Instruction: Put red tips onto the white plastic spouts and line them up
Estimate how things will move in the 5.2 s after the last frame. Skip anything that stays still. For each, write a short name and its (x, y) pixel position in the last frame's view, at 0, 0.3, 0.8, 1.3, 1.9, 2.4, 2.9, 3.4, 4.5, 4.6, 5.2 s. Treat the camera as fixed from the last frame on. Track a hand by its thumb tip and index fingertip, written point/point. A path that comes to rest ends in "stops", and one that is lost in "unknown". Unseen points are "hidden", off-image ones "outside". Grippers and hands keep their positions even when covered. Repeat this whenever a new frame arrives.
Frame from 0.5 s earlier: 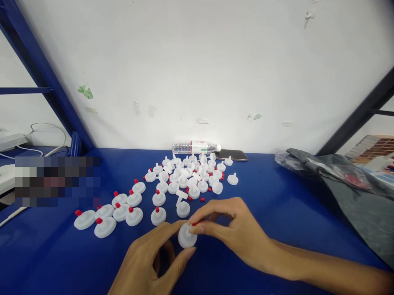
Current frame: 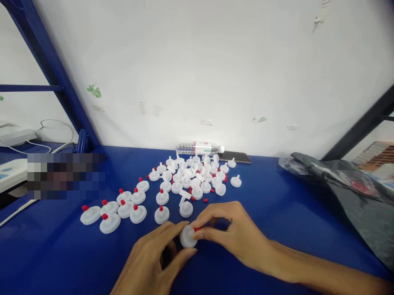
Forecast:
white plastic spout: (188, 236) (171, 190) (132, 177) stops
white plastic spout: (154, 175) (154, 175) (154, 175) (151, 172) (114, 156) (125, 161) (124, 156) (121, 152) (113, 185) stops
small red tip: (196, 229) (161, 198) (131, 171) stops
small red tip: hidden hidden hidden hidden hidden hidden (129, 129) (115, 134) (111, 177) stops
left hand: (192, 246)/(195, 227) (191, 235)/(188, 219) unknown
right hand: (191, 237)/(190, 235) (176, 185)/(174, 183) (131, 181)/(129, 173) (153, 170)/(153, 169) (147, 160)/(150, 157) (143, 163)/(143, 159) (127, 142)/(130, 136) (114, 146)/(123, 142) (123, 155)/(128, 154) (138, 155)/(145, 153) (130, 144)/(130, 144)

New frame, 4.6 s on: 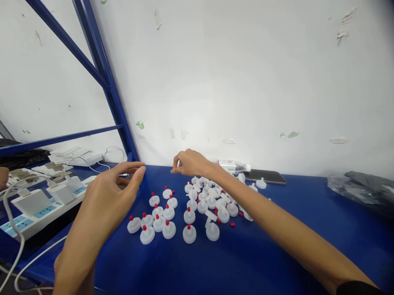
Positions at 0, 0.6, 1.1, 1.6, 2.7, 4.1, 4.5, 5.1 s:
white plastic spout: hidden (166, 176) (149, 174) (156, 177) (171, 173) (177, 187) stops
small red tip: (174, 192) (174, 192) (172, 193) hidden hidden (176, 181) stops
left hand: (147, 170)/(145, 169) (172, 180)/(166, 174) (157, 180)/(145, 177) (162, 184)/(153, 179) (158, 174)/(150, 162) (173, 175)/(166, 167) (171, 176)/(165, 166) (169, 177)/(164, 170)
right hand: (171, 174)/(176, 172) (166, 167)/(166, 166) (169, 192)/(169, 188) (173, 167)/(174, 169) (165, 169)/(168, 174) (166, 162)/(167, 165) (168, 162)/(168, 166) (183, 182)/(183, 177)

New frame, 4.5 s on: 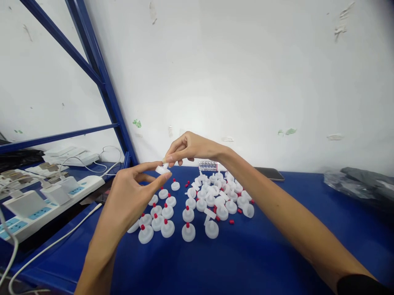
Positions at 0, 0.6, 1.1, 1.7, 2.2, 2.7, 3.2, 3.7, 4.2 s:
white plastic spout: (163, 170) (160, 174) (157, 171) (167, 171) (176, 193) stops
white plastic spout: hidden hidden hidden hidden hidden (192, 193) (192, 193) (191, 193) (165, 177)
small red tip: hidden hidden (170, 157) hidden hidden (174, 188) stops
left hand: (169, 174)/(163, 165) (167, 176)/(161, 168) (166, 173)/(160, 166) (176, 175)/(168, 158) (169, 167)/(164, 163) (166, 167)/(166, 166) (166, 169)/(166, 170) (169, 170)/(169, 176) (176, 177)/(173, 169)
right hand: (166, 160)/(165, 164) (181, 181)/(181, 176) (172, 157)/(171, 158) (172, 165)/(165, 169) (174, 190)/(172, 194) (183, 190)/(189, 183) (188, 196)/(194, 188) (193, 197)/(193, 189) (175, 175)/(173, 181)

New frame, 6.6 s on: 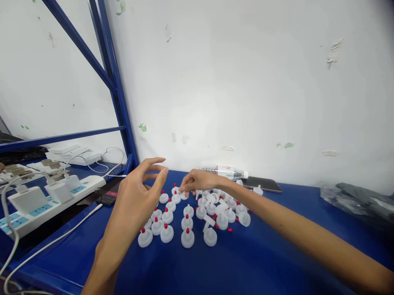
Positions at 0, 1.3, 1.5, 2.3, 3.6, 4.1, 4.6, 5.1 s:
white plastic spout: (185, 195) (179, 208) stops
white plastic spout: hidden (168, 174) (164, 173) (187, 186) (185, 196) stops
white plastic spout: hidden hidden hidden hidden hidden (197, 178) (216, 193) (211, 197)
small red tip: hidden hidden hidden (197, 177) hidden (187, 189) stops
left hand: (171, 167)/(167, 160) (177, 172)/(171, 170) (171, 168)/(168, 172) (198, 187)/(190, 181) (178, 173)/(177, 169) (183, 177)/(179, 174) (220, 199)/(217, 185) (215, 202)/(214, 187)
right hand: (178, 192)/(182, 195) (179, 174)/(179, 181) (187, 192)/(185, 188) (199, 178)/(196, 181) (180, 193)/(180, 191) (193, 179)/(195, 175) (230, 174)/(219, 173) (232, 229)/(226, 223)

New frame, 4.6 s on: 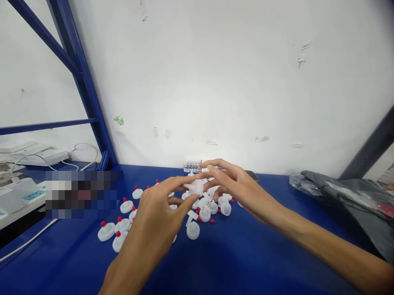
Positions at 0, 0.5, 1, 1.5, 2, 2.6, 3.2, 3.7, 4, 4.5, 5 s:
white plastic spout: (196, 188) (191, 192) (193, 195) (197, 213) (210, 220) (178, 272) (161, 264) stops
white plastic spout: (193, 230) (193, 230) (193, 230) (193, 230) (193, 230) (193, 230) (193, 230) (194, 215) (179, 205) (177, 207) (177, 209)
small red tip: (212, 221) (213, 214) (214, 207) (215, 199) (218, 212) (189, 233) (158, 254) stops
left hand: (200, 193)/(198, 179) (195, 197)/(195, 181) (198, 197)/(193, 186) (200, 216)/(198, 206) (215, 231)/(213, 224) (150, 187)/(147, 182) (162, 190)/(160, 188) (193, 219)/(191, 204) (182, 208)/(178, 198) (182, 207)/(178, 196) (182, 210)/(178, 199)
right hand: (209, 167)/(199, 167) (213, 220)/(208, 215) (214, 220)/(212, 220) (220, 200)/(213, 201) (215, 217)/(216, 213) (170, 273)/(168, 267) (190, 226)/(192, 222) (196, 205)/(197, 207) (202, 207)/(200, 213) (205, 221)/(203, 220) (206, 213)/(206, 216)

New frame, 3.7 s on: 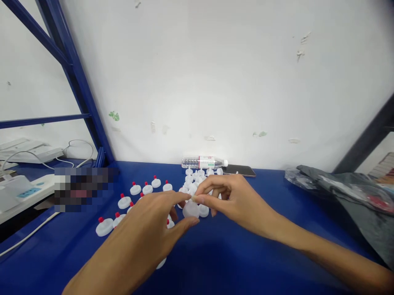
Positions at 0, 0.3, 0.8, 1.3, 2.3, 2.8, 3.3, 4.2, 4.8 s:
white plastic spout: (191, 210) (176, 201) (174, 202) (175, 204) (191, 210) (190, 238) (193, 236) stops
white plastic spout: hidden hidden hidden hidden hidden hidden hidden (208, 199) (189, 190)
small red tip: hidden hidden hidden hidden (194, 205) (193, 217) (192, 228) stops
left hand: (190, 214)/(188, 199) (179, 203)/(175, 193) (179, 202)/(176, 192) (179, 205)/(176, 195) (192, 215)/(195, 218) (173, 187)/(168, 184) (180, 192)/(176, 187) (209, 209)/(215, 191) (191, 196)/(194, 180)
right hand: (193, 200)/(194, 202) (199, 202)/(197, 207) (202, 215)/(201, 215) (203, 207)/(203, 210) (195, 212)/(192, 213) (182, 233)/(186, 243) (220, 198)/(219, 193) (215, 203)/(207, 190) (222, 207)/(221, 206)

